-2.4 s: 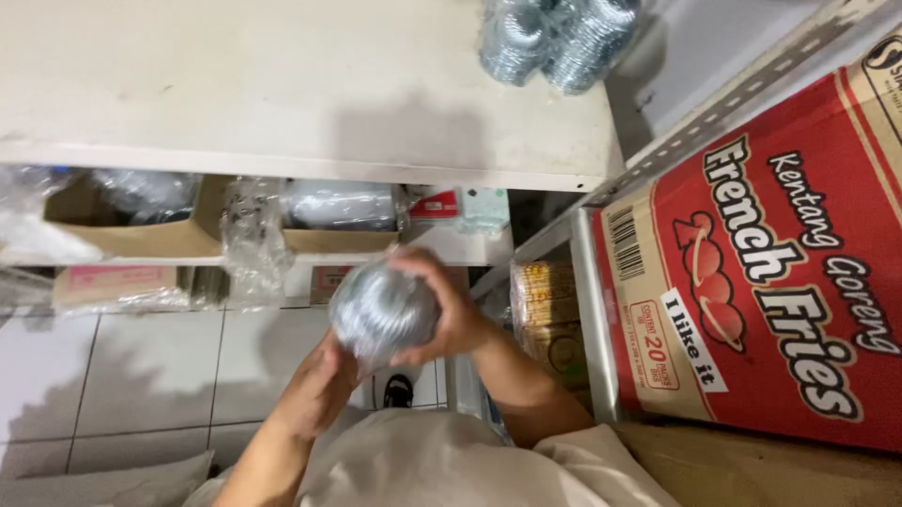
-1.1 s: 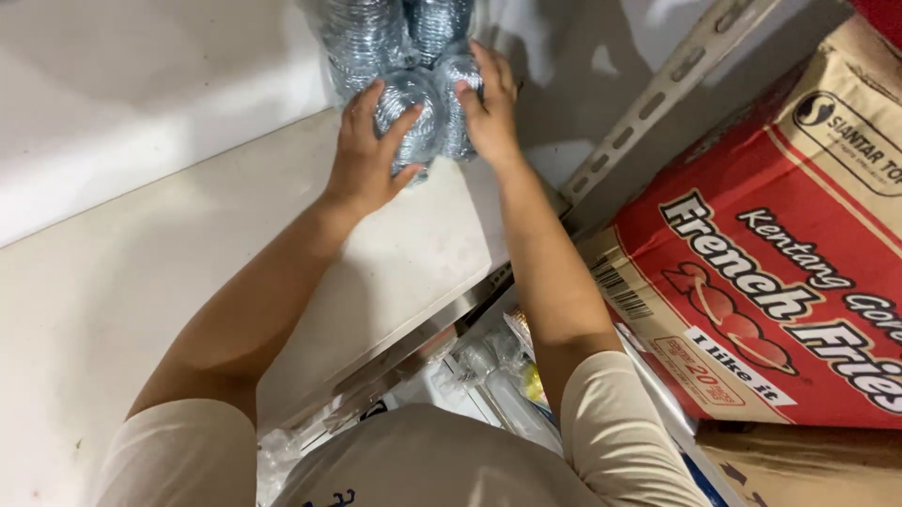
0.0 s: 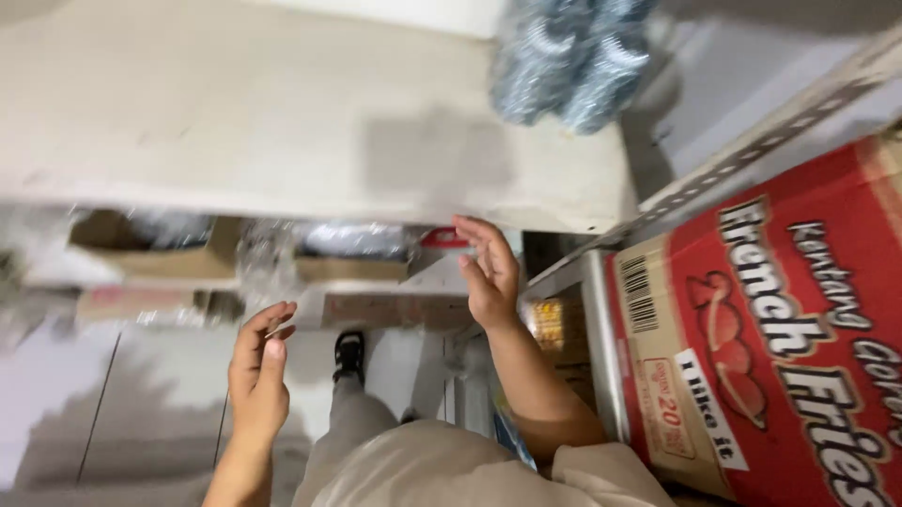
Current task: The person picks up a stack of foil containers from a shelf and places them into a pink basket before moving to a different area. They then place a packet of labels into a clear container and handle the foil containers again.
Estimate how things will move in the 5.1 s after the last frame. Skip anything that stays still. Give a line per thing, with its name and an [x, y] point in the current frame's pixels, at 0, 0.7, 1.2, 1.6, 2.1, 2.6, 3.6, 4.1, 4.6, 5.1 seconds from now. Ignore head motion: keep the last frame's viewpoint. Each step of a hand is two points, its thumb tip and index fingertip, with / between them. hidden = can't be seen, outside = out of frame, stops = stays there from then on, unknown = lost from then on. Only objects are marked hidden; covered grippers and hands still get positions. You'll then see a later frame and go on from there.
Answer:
left hand: [278, 338]/[283, 308] outside outside outside outside outside outside unknown
right hand: [462, 255]/[465, 222] [255, 468]/[227, 446] outside outside outside outside outside unknown

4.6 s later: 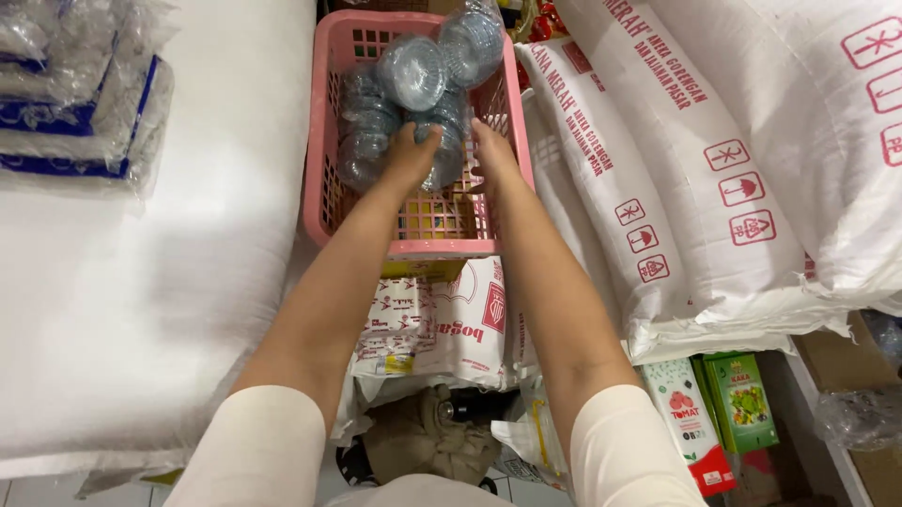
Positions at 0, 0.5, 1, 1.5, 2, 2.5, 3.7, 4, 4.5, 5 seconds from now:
wrapped stack of foil cups: [437, 155] [468, 128] [539, 336] [558, 470] [561, 490] outside outside [634, 500] [702, 491] [676, 491]
left hand: [439, 127]/[412, 121] [432, 115]/[446, 129] [506, 312]/[530, 305] [545, 482]/[555, 440] outside/[555, 468] outside/[572, 484] [568, 469]/[577, 483] [644, 492]/[636, 471] [723, 475]/[714, 462] [681, 485]/[666, 469]
right hand: [477, 125]/[469, 137] [514, 126]/[508, 129] [606, 307]/[574, 284] [606, 431]/[566, 412] outside outside/[586, 458] [626, 495]/[608, 474] [695, 481]/[672, 466] [764, 479]/[737, 453] [740, 492]/[715, 467]

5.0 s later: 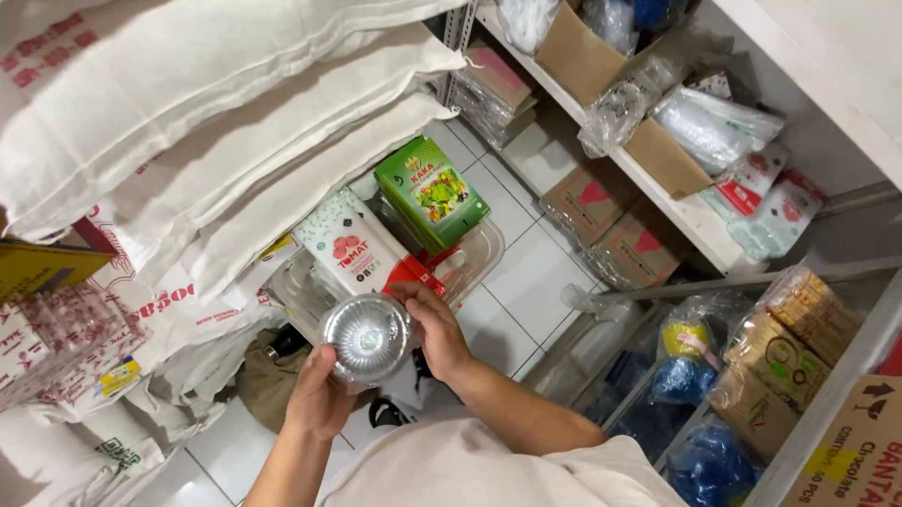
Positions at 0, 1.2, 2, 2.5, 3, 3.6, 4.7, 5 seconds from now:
wrapped stack of foil cups: [368, 339] [751, 162] outside outside outside outside hidden hidden
left hand: [328, 350]/[355, 324] [738, 139]/[737, 155] outside outside outside [796, 90]/[801, 90] [506, 239]/[499, 229] [403, 302]/[397, 292]
right hand: [412, 306]/[393, 293] [733, 173]/[838, 140] outside outside outside [883, 150]/[887, 138] [565, 188]/[554, 177] [457, 244]/[440, 233]

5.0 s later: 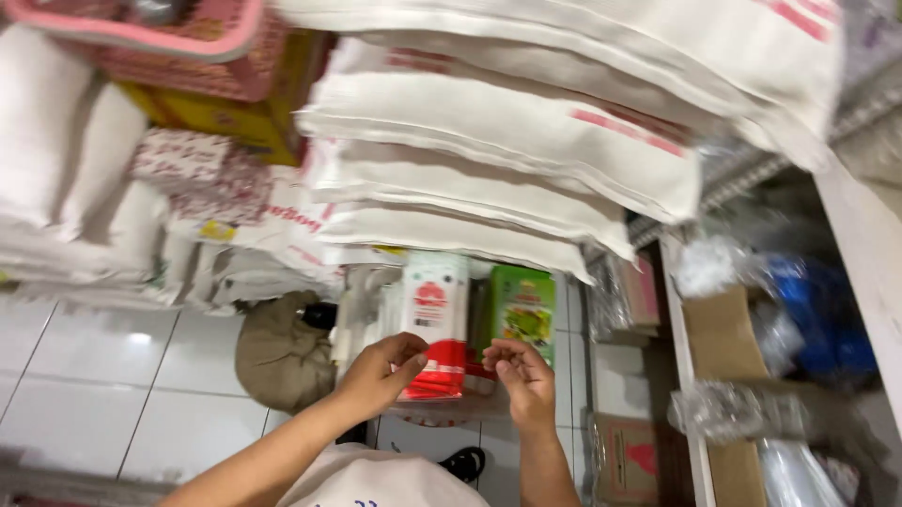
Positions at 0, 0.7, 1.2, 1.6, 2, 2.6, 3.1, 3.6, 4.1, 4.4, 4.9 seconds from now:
wrapped stack of foil cups: [158, 8] [158, 8] [158, 8] [158, 8] [158, 8] outside [243, 27] outside [203, 257] [201, 286] [214, 284]
left hand: [424, 361]/[427, 351] [305, 331]/[312, 323] [237, 299]/[254, 293] [76, 268]/[99, 260] [35, 244]/[66, 237] outside outside outside [57, 218]/[130, 183] [101, 255]/[135, 216] [124, 233]/[165, 244]
right hand: [502, 364]/[498, 344] [403, 313]/[395, 298] [352, 298]/[350, 281] [199, 279]/[201, 262] [179, 256]/[177, 239] outside outside outside [158, 187]/[180, 176] [160, 229]/[186, 211] [140, 227]/[164, 205]

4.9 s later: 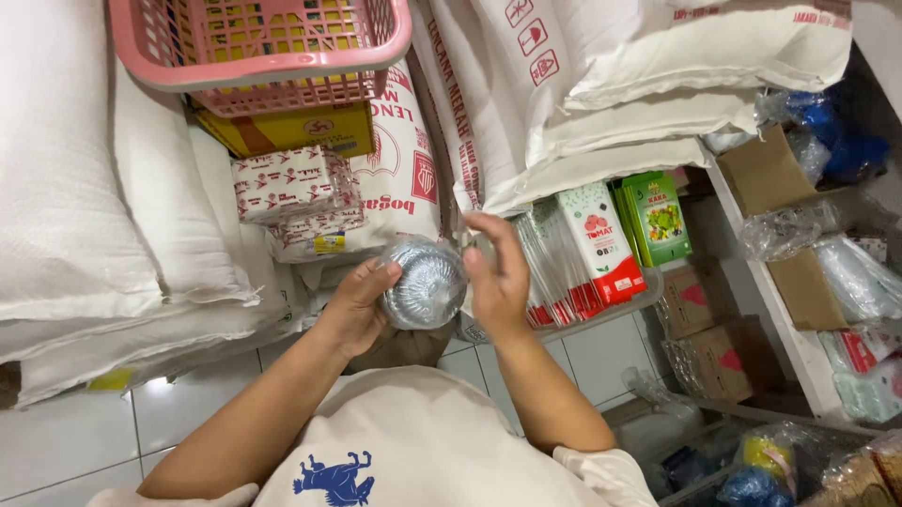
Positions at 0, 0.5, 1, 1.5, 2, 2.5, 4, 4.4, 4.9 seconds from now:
wrapped stack of foil cups: [421, 284] [413, 266] [452, 302] [485, 313] [538, 374] [566, 383] [753, 308] [762, 288] [883, 292]
left hand: [395, 267]/[413, 263] [385, 275]/[399, 246] [432, 305]/[434, 264] [469, 321]/[478, 297] [550, 359]/[558, 347] [560, 369]/[570, 368] [763, 291]/[746, 292] [760, 271]/[740, 272] [855, 271]/[829, 276]
right hand: [467, 251]/[465, 225] [466, 236]/[438, 215] [480, 266]/[460, 268] [535, 300]/[514, 278] [594, 350]/[584, 330] [580, 398]/[612, 381] [797, 288]/[766, 273] [819, 285]/[778, 264] [880, 316]/outside

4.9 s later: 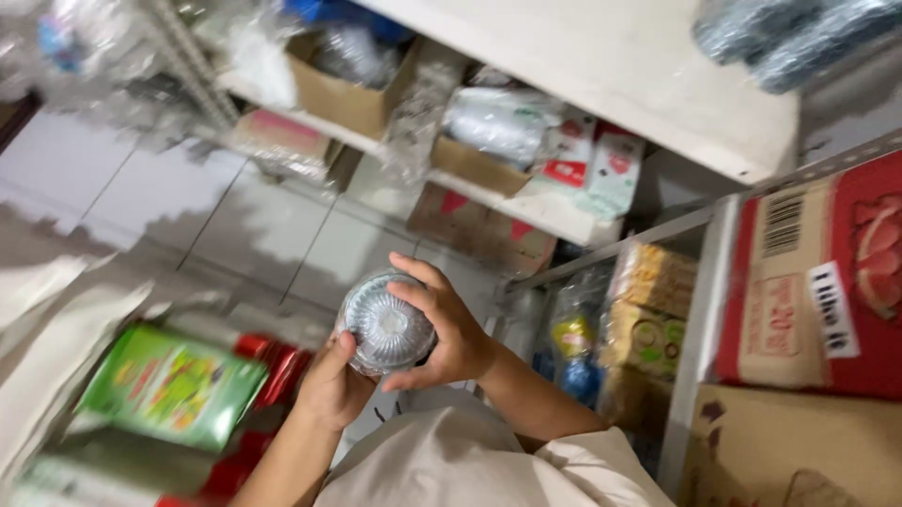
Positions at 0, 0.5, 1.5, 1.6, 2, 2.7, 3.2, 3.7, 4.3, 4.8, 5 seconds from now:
wrapped stack of foil cups: [388, 325] [578, 177] [870, 9] outside outside outside hidden hidden hidden hidden hidden
left hand: [342, 330]/[375, 296] [532, 178]/[551, 181] [741, 25]/outside [754, 23]/outside [765, 22]/outside [580, 6]/outside [446, 77]/[419, 31] [348, 246]/[294, 224] outside outside outside
right hand: [387, 388]/[395, 284] [547, 229]/[612, 145] unknown

